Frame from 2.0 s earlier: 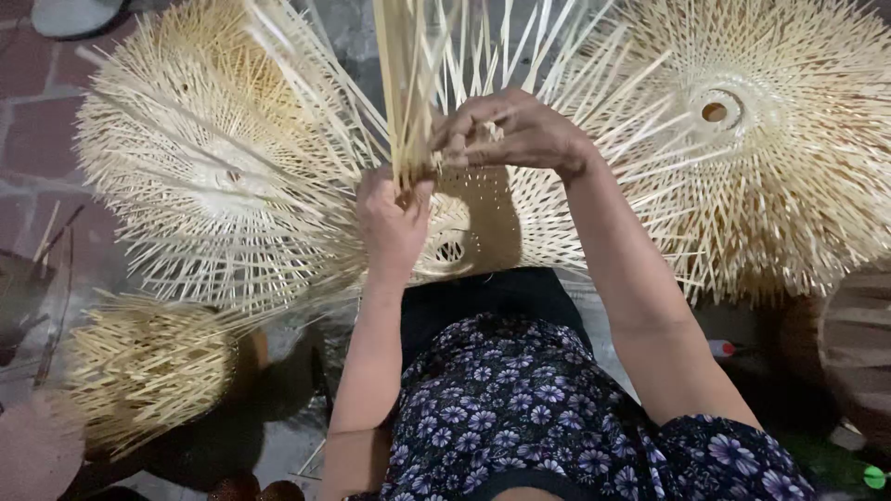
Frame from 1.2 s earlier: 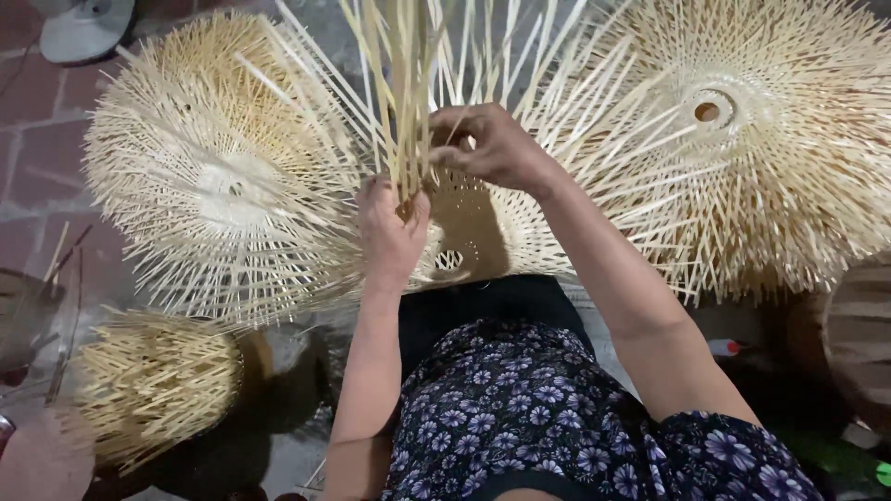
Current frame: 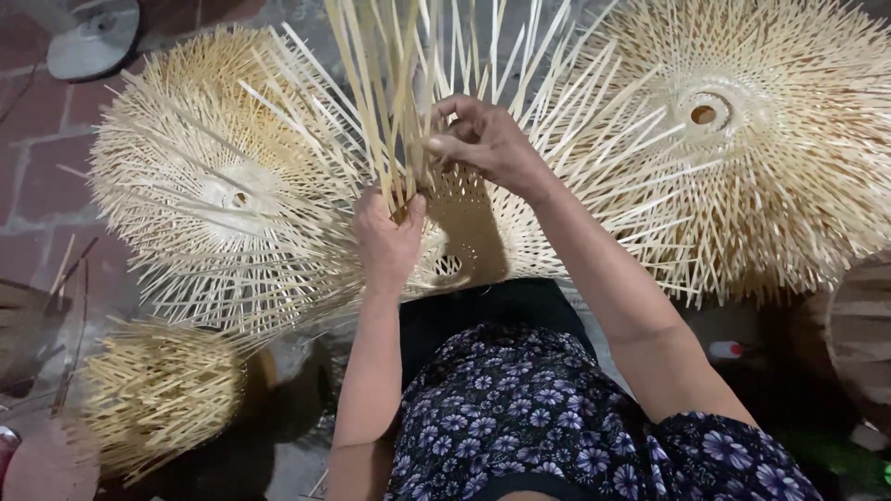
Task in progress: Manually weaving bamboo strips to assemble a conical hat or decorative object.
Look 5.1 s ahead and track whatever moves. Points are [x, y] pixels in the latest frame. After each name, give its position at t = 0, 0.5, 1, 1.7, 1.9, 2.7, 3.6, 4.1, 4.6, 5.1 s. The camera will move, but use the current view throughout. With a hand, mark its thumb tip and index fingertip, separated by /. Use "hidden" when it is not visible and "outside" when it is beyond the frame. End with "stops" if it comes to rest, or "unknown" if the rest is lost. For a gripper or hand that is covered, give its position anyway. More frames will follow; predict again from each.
partly woven bamboo hat with long loose strips: [466, 227] [465, 228] [464, 227] [467, 231] [466, 228] [477, 255] [466, 254] stops
left hand: [424, 196]/[406, 186] [428, 205]/[419, 185] [421, 199]/[404, 184] [435, 198]/[429, 197] [421, 192]/[404, 199] [442, 225]/[436, 215] [436, 216]/[389, 193] [459, 243]/[423, 225] [466, 239]/[449, 220] [433, 211]/[422, 213]
right hand: [433, 139]/[433, 126] [433, 154]/[428, 138] [434, 174]/[420, 154] [420, 165]/[422, 156] [435, 159]/[438, 157] [447, 170]/[452, 156] [447, 171]/[431, 136] [458, 173]/[450, 150] [441, 201]/[451, 188] [473, 192]/[467, 191]

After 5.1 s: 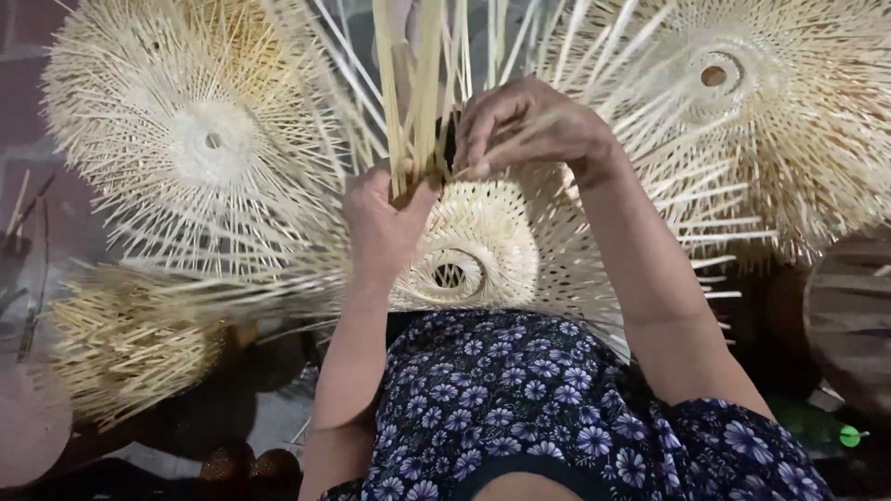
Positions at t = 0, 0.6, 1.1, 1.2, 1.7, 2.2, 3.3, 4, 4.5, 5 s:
left hand: [433, 180]/[421, 180] [453, 201]/[445, 190] [432, 206]/[454, 197] [427, 195]/[445, 192] [439, 191]/[425, 186] [440, 197]/[427, 190] [440, 195]/[426, 178] [428, 168]/[400, 128] [442, 169]/[437, 149] [438, 169]/[427, 152]
right hand: [481, 160]/[475, 158] [460, 123]/[457, 117] [428, 159]/[423, 133] [436, 154]/[437, 141] [445, 138]/[447, 133] [489, 135]/[483, 138] [450, 158]/[448, 150] [442, 147]/[442, 145] [459, 135]/[456, 149] [452, 121]/[451, 118]

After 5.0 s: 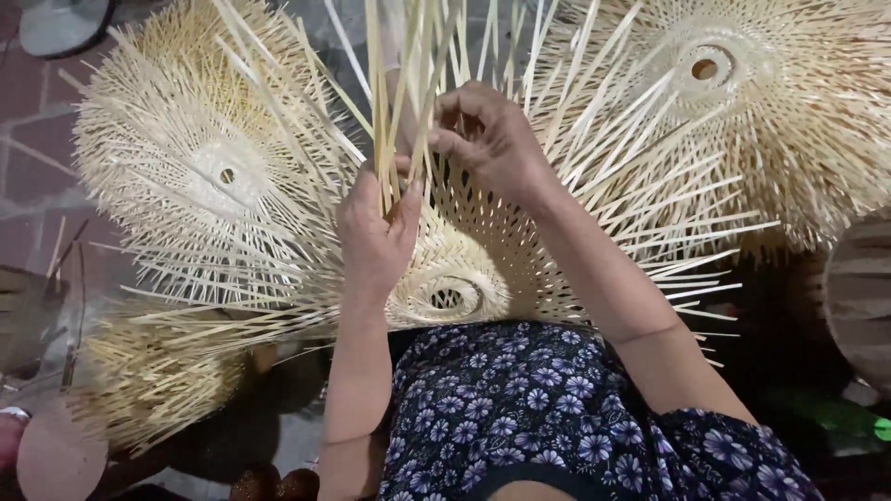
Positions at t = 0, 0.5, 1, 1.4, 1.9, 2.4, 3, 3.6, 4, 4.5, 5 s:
left hand: [418, 182]/[406, 167] [437, 187]/[438, 170] [424, 183]/[411, 168] [428, 181]/[419, 176] [426, 180]/[414, 175] [428, 220]/[384, 181] [426, 226]/[378, 178] [417, 236]/[347, 213] [390, 220]/[369, 223] [448, 227]/[416, 227] [450, 230]/[441, 219]
right hand: [428, 134]/[428, 131] [446, 145]/[445, 146] [451, 143]/[434, 125] [453, 142]/[444, 145] [454, 157]/[448, 171] [444, 145]/[454, 155] [450, 154]/[455, 157] [454, 147]/[466, 150] [474, 134]/[491, 137] [468, 116]/[516, 97] [435, 134]/[449, 113]

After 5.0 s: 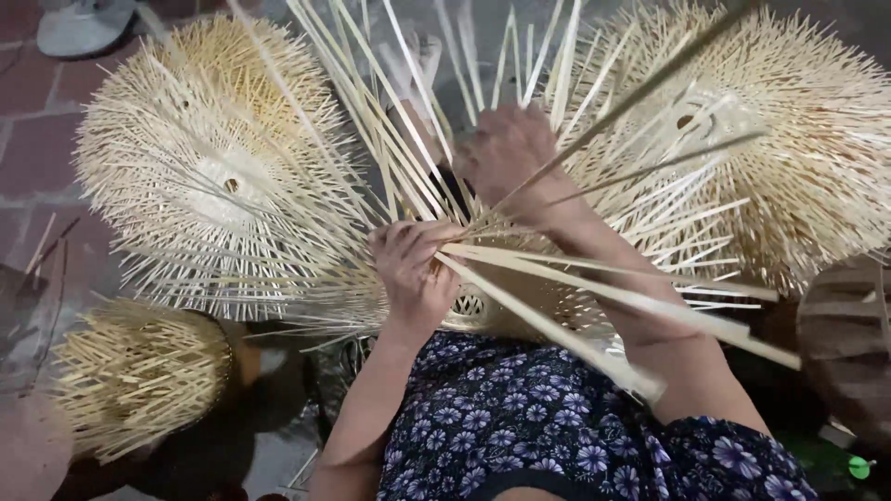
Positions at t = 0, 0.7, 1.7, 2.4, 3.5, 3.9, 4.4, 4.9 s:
partly woven bamboo hat with long loose strips: [482, 264] [480, 257] [477, 259] [477, 257] [469, 254] [474, 257] [478, 250] [472, 244]
left hand: [465, 245]/[459, 233] [460, 241]/[453, 230] [455, 233]/[445, 225] [452, 230]/[435, 218] [433, 217]/[412, 228] [413, 222]/[364, 200] [407, 209]/[383, 198] [336, 73]/outside
right hand: [458, 155]/[473, 136] [457, 167]/[461, 154] [463, 142]/[457, 129] [444, 186]/[450, 156] [466, 192]/[455, 182] [429, 161]/[426, 111] [454, 132]/[444, 131] [479, 120]/[462, 133]

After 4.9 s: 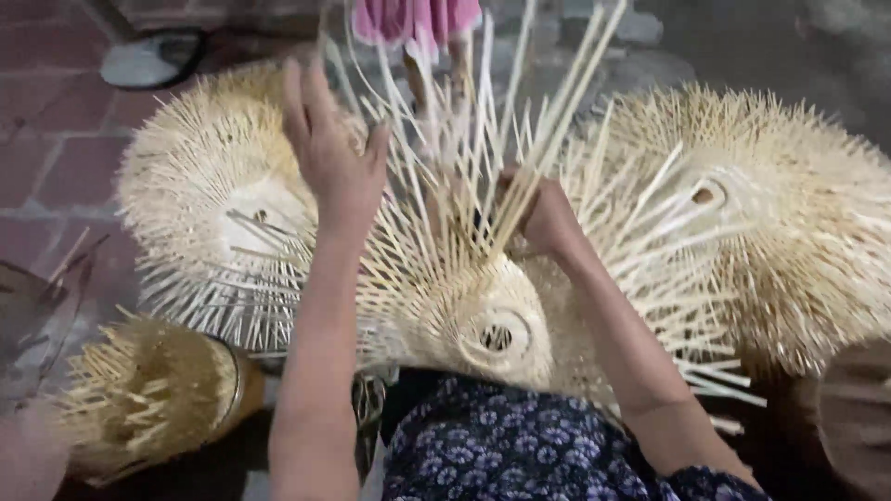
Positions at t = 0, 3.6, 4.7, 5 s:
partly woven bamboo hat with long loose strips: [494, 289] [424, 138] [488, 267] [496, 267]
left hand: [388, 124]/[312, 56] [342, 226]/[315, 207] [479, 226]/[455, 209] [497, 242]/[478, 211]
right hand: [512, 175]/[495, 184] [474, 3]/[412, 51] [532, 170]/[515, 144] [519, 171]/[507, 143]

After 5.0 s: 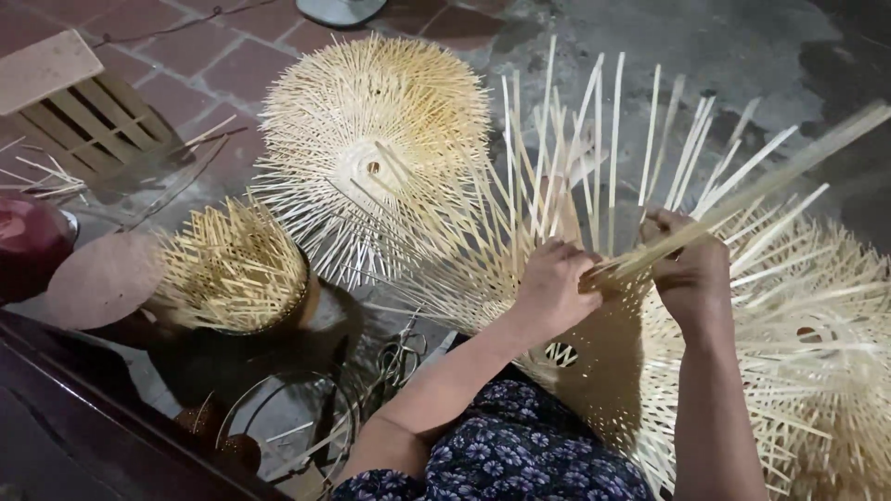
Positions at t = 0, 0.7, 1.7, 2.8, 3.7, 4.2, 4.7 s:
partly woven bamboo hat with long loose strips: [592, 317] [594, 324] [599, 337] [590, 329] [585, 338] stops
left hand: [606, 296]/[603, 262] [604, 286]/[604, 283] [587, 309]/[606, 307] [576, 282]/[571, 274] [585, 279]/[575, 265] [575, 282]/[564, 269] [571, 295]/[580, 287]
right hand: [651, 242]/[652, 213] [643, 237]/[653, 230] [603, 245]/[609, 233] [647, 280]/[644, 272] [599, 257]/[610, 258] [604, 254]/[623, 228] [623, 252]/[620, 250]

